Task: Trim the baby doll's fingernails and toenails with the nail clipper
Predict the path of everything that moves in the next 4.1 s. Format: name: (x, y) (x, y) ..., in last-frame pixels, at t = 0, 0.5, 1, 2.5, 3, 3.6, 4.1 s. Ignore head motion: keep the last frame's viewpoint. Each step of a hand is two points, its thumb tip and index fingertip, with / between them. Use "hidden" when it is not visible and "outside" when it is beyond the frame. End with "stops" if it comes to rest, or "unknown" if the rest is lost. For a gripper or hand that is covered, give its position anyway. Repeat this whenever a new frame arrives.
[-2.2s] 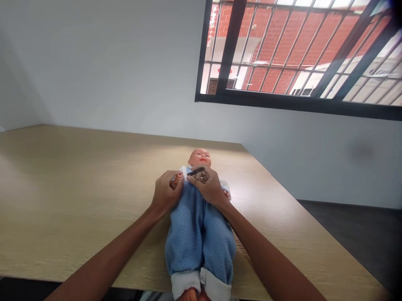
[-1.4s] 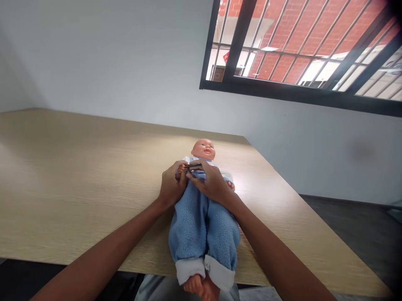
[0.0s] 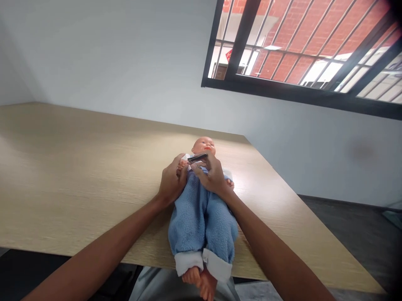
metal nail clipper: (197, 159) (196, 163) (189, 169) (189, 172) stops
left hand: (188, 164)/(187, 156) (187, 165)/(186, 163) stops
right hand: (191, 165)/(194, 159) (189, 168)/(188, 162) (191, 171)/(185, 170) (191, 173)/(184, 170) (192, 171)/(183, 174) (190, 175)/(183, 169) (190, 175)/(182, 172)

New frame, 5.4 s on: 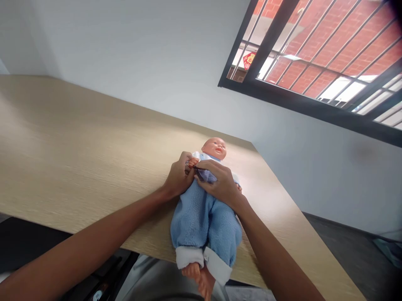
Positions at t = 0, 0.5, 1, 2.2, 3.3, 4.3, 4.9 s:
metal nail clipper: (199, 171) (198, 172) (198, 174) (264, 189) (249, 197) (256, 192) (258, 191)
left hand: (196, 167)/(193, 161) (197, 165)/(193, 161) (197, 165)/(192, 161) (186, 181)/(195, 180) (246, 191)/(249, 191) stops
right hand: (198, 175)/(194, 168) (200, 175)/(193, 169) (201, 175)/(192, 169) (260, 188)/(260, 186) (244, 202)/(253, 193) (246, 191)/(255, 194) (247, 189)/(255, 192)

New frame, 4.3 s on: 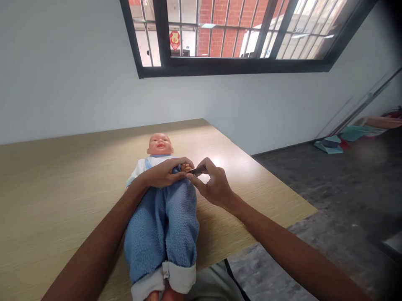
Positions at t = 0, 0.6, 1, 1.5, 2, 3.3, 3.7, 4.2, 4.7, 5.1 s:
metal nail clipper: (197, 171) (198, 168) (187, 177) (185, 176) (186, 178) (190, 173) (190, 170) (190, 166) stops
right hand: (188, 175)/(198, 173) (188, 172)/(197, 170) (183, 179)/(191, 181) (179, 177)/(187, 181) (179, 174)/(183, 176) (184, 175)/(189, 175) (182, 169)/(188, 171) (181, 165)/(191, 168) (182, 168)/(191, 168) (182, 168)/(190, 172)

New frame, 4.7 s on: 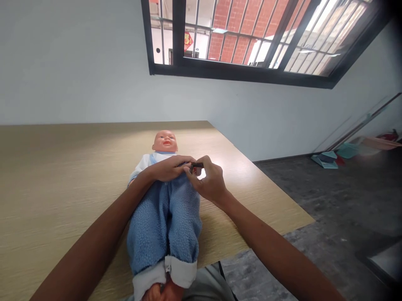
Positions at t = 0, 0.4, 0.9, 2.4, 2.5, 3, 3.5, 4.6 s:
metal nail clipper: (197, 166) (196, 165) (195, 161) (195, 165) (196, 165) (194, 164) (195, 166) outside
left hand: (193, 166)/(197, 170) (192, 166)/(195, 172) (192, 165)/(194, 173) (191, 172)/(193, 175) (190, 172)/(193, 175) (190, 173)/(194, 177) (191, 173)/(193, 174) (165, 296)/(184, 281)
right hand: (188, 167)/(197, 168) (189, 166)/(196, 171) (188, 161)/(199, 163) (193, 166)/(197, 166) (193, 166)/(197, 166) (187, 170)/(195, 170) (188, 174)/(195, 170) outside

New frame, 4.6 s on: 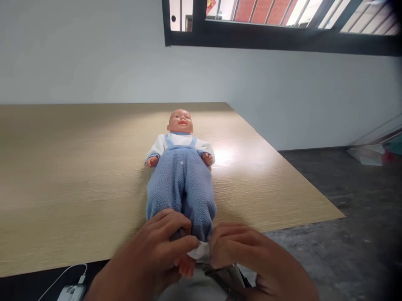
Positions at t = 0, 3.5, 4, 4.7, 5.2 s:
metal nail clipper: (226, 276) hidden (171, 285) (176, 271) (169, 273)
left hand: (180, 258)/(198, 250) (184, 253)/(194, 226) (186, 246)/(192, 231) (179, 260)/(189, 233) (182, 255)/(186, 245)

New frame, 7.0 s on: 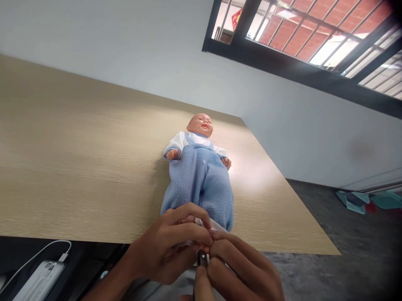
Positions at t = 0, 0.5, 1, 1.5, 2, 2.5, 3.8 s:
metal nail clipper: hidden hidden (189, 283) (221, 236) (214, 227) (202, 216) (225, 227)
left hand: (203, 250)/(208, 249) (203, 249)/(213, 248) (203, 252)/(208, 247) (200, 244)/(204, 242) (201, 248)/(198, 242) (199, 241)/(195, 243) (197, 243)/(203, 252)

